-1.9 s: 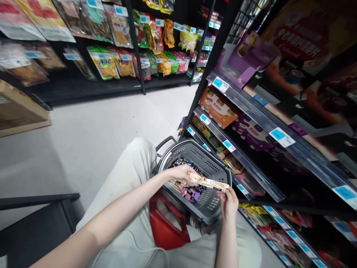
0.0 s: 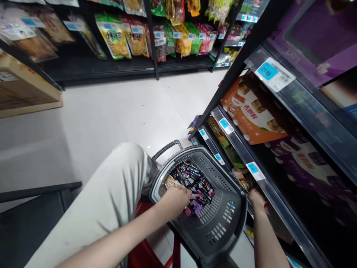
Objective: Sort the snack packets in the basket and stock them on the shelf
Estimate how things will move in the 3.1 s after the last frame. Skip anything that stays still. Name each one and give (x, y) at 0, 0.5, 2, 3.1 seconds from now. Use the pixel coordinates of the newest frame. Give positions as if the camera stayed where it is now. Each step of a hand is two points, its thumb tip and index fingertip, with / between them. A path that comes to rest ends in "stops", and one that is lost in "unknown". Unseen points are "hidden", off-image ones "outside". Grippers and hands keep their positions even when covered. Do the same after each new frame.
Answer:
beige stick packet: (243, 181) (236, 210) (203, 256) outside
left hand: (185, 201)/(188, 198) (191, 207)/(194, 197) (188, 252)/(194, 233) outside
right hand: (251, 189)/(250, 190) (241, 225)/(238, 222) outside outside

